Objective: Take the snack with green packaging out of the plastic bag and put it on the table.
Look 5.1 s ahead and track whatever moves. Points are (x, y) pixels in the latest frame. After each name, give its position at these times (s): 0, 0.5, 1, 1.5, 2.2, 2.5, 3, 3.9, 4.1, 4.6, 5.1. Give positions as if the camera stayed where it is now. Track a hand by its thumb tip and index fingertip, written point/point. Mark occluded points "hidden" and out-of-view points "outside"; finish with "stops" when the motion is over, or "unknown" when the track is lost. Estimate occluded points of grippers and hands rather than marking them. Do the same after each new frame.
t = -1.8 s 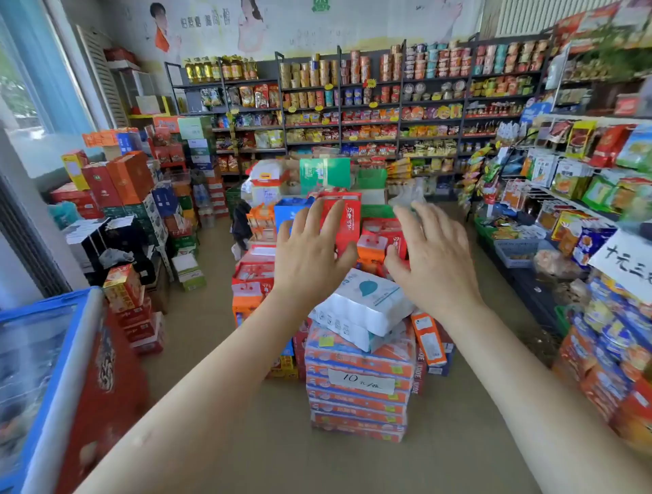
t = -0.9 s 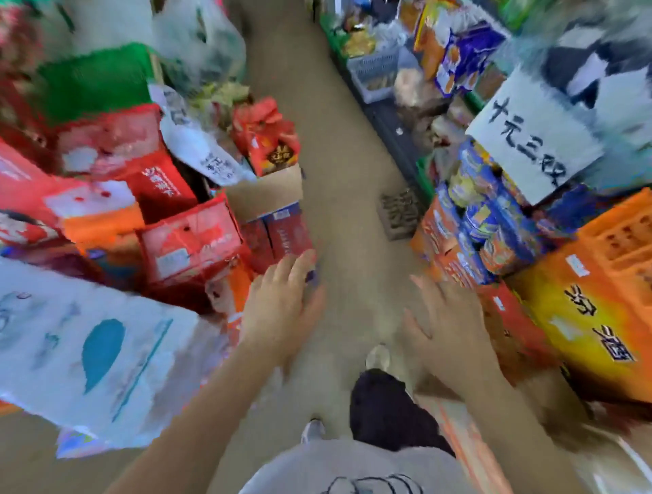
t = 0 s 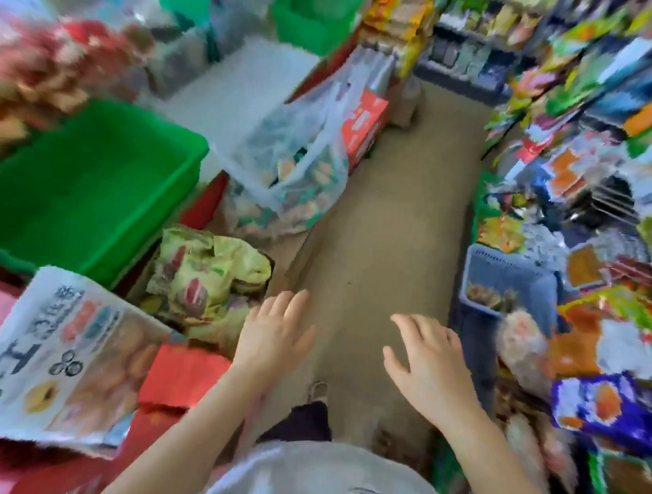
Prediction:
clear plastic bag of snacks: (293, 163) (293, 163) (292, 145) (291, 137) (291, 134) (289, 122) (289, 133) (289, 130) (290, 122) (290, 113) (290, 113)
green-edged cracker packet: hidden hidden hidden (286, 143) (282, 146) (260, 90) (240, 102) (216, 111) stops
green-edged cracker packet: hidden hidden hidden hidden hidden hidden hidden hidden hidden (284, 133) (264, 90)
left hand: (312, 325)/(303, 295) (277, 181)/(258, 174) (285, 134)/(279, 154) (271, 143)/(239, 134) (259, 134)/(238, 145) (244, 110)/(233, 130) (234, 126)/(220, 143) (246, 136)/(227, 145) (253, 130)/(234, 133) (276, 120)/(275, 122) (265, 89)/(264, 95)
right hand: (388, 352)/(396, 323) (317, 153)/(312, 144) (304, 137)/(296, 142) (273, 123)/(251, 106) (284, 150)/(282, 143) (265, 84)/(269, 92) (246, 102)/(250, 107) (274, 105)/(261, 98) (273, 102)/(261, 97) (281, 132)/(280, 126) (280, 83)/(278, 81)

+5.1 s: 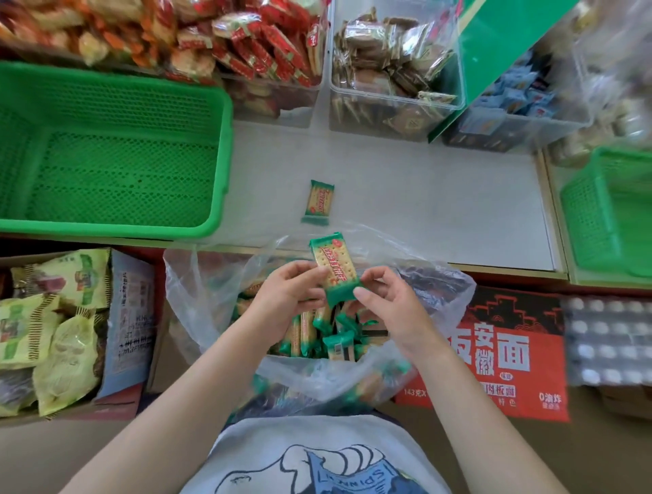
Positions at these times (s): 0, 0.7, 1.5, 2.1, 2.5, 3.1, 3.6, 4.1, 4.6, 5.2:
green-edged cracker packet: (319, 202) (319, 202) (292, 197) (266, 196) stops
green-edged cracker packet: (335, 267) (343, 207) (314, 185) (295, 192) (295, 192) (295, 192) (295, 192) (295, 192) (295, 192) hidden
green-edged cracker packet: hidden hidden hidden hidden (331, 315) (311, 279) (303, 191) (293, 190) stops
green-edged cracker packet: hidden hidden hidden hidden hidden hidden hidden hidden (298, 306) (268, 187)
left hand: (327, 270)/(326, 270) (302, 261)/(290, 245) (294, 259)/(289, 250) (297, 282)/(294, 269) (289, 315)/(292, 317) (312, 272)/(310, 268) (266, 272)/(257, 259) (283, 275)/(275, 243) (273, 281)/(271, 252) (278, 285)/(274, 255)
right hand: (354, 289)/(360, 281) (356, 217)/(354, 221) (288, 204)/(315, 180) (338, 302)/(335, 303) (329, 315)/(331, 295) (333, 285)/(333, 279) (306, 207)/(307, 214) (312, 306)/(312, 292) (319, 307)/(318, 298) (304, 209)/(312, 204)

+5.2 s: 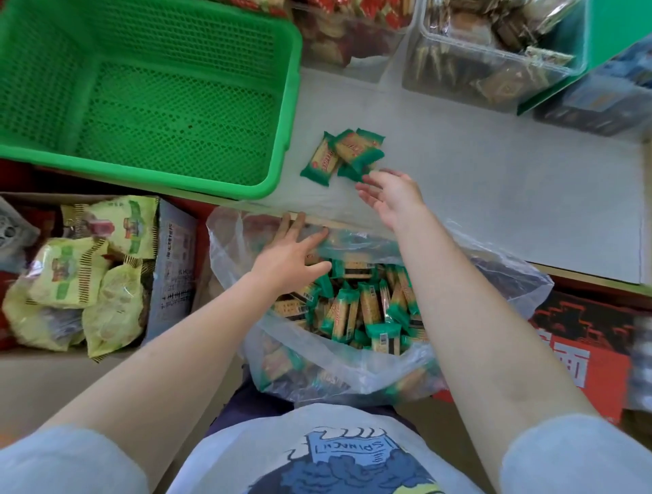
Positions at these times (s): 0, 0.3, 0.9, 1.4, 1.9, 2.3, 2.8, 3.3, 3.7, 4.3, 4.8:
green-edged cracker packet: (356, 150) (315, 131) stops
green-edged cracker packet: hidden hidden (351, 326) (381, 246) (371, 173) stops
green-edged cracker packet: hidden hidden hidden (338, 311) (338, 311) (337, 314) (340, 308) (369, 228) (416, 188) stops
left hand: (329, 260)/(327, 227) (326, 260)/(324, 225) (327, 269)/(323, 226) (328, 253)/(323, 225) (325, 251)/(319, 221) (321, 252)/(319, 220) (320, 252)/(318, 221) (323, 249)/(319, 216) (321, 251)/(317, 217) (284, 286)/(286, 271) (290, 290)/(294, 286)
right hand: (369, 179)/(377, 175) (364, 226)/(364, 222) (343, 300)/(349, 300) (395, 252)/(395, 245) (363, 220)/(366, 217) (333, 307)/(334, 294) (342, 308)/(353, 300) (375, 225)/(366, 234) (364, 216)/(363, 211) (318, 283)/(328, 280) (334, 297)/(336, 301)

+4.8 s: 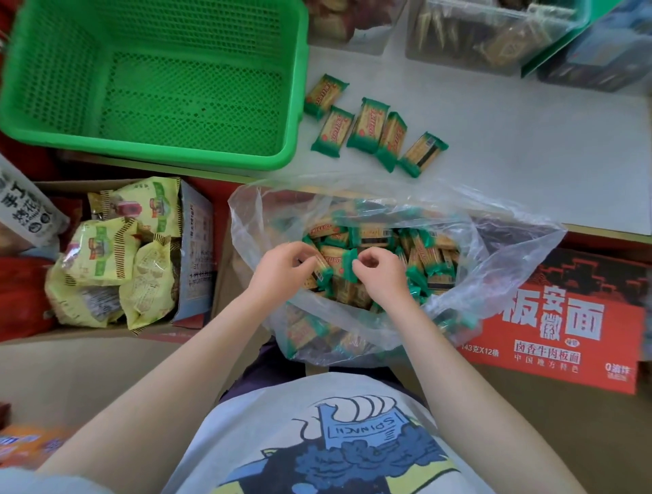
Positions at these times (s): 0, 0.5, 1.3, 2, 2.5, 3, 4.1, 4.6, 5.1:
green-edged cracker packet: (331, 262) (359, 223) (415, 144) stops
green-edged cracker packet: hidden hidden (325, 257) (330, 261) (396, 190) (362, 119) stops
green-edged cracker packet: hidden hidden hidden hidden hidden hidden (361, 250) (392, 139) (392, 139)
left hand: (313, 255)/(317, 252) (376, 206)/(381, 213) (338, 217)/(330, 182) (325, 222)/(309, 186) (328, 218)/(310, 187) (326, 220)/(308, 186) (321, 221)/(309, 188) (321, 226)/(308, 189) (362, 260)/(362, 242)
right hand: (355, 261)/(357, 265) (391, 240)/(399, 226) (417, 173)/(419, 169) (337, 260)/(347, 254) (404, 203)/(401, 210) (370, 212)/(369, 207) (375, 253)/(371, 260) (391, 185)/(386, 193) (413, 277)/(409, 276)

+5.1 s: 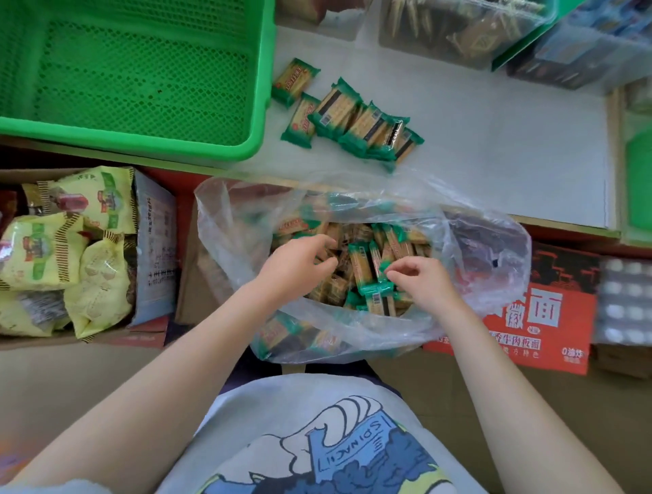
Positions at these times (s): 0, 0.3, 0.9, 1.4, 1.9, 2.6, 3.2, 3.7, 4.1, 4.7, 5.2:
green-edged cracker packet: (379, 299) (381, 301) (382, 261) (347, 207) (357, 115) (362, 104) stops
green-edged cracker packet: (286, 278) (286, 278) (286, 278) (286, 278) (286, 278) (285, 278) (281, 291) (317, 237) (380, 179) (396, 125) (396, 125)
left hand: (336, 257)/(335, 238) (348, 288)/(346, 283) (370, 260)/(359, 258) (331, 200)/(320, 185) (299, 205)/(288, 177) (259, 287)/(248, 292) (258, 325)/(248, 276) (298, 243)/(291, 236) (311, 235)/(310, 232) (343, 293)/(334, 292) (352, 298)/(343, 301)
right hand: (387, 273)/(383, 272) (386, 293)/(382, 271) (398, 259)/(405, 249) (389, 209)/(380, 192) (364, 127)/(362, 136) (305, 270)/(300, 264) (279, 303)/(281, 275) (314, 253)/(317, 248) (389, 192)/(383, 201) (398, 276)/(399, 276) (382, 278)/(388, 255)

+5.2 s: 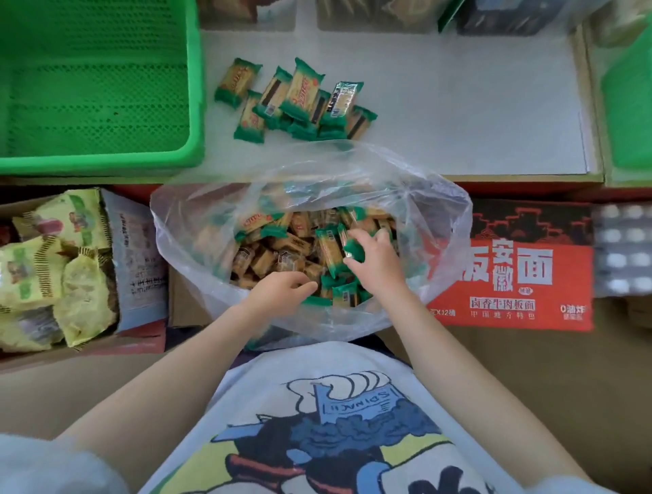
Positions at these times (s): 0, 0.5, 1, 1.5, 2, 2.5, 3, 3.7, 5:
green-edged cracker packet: (351, 250) (363, 249) (340, 197) (334, 86) (334, 86) (334, 86) (334, 86) (334, 86) hidden
green-edged cracker packet: hidden hidden hidden hidden hidden (360, 187) (357, 188) (354, 121) (324, 90)
left hand: (316, 280)/(312, 284) (316, 267)/(315, 273) (347, 195)/(348, 196) (306, 216)/(296, 167) (325, 208)/(313, 168) (326, 225)/(339, 188) (326, 208)/(323, 164) (334, 194)/(324, 174) (327, 180)/(318, 169)
right hand: (346, 257)/(351, 233) (372, 250)/(368, 245) (353, 211)/(349, 208) (351, 130)/(351, 126) (387, 183)/(390, 157) (371, 194)/(366, 185) (362, 192)/(361, 178) (359, 128)/(357, 131) (356, 219)/(358, 219)

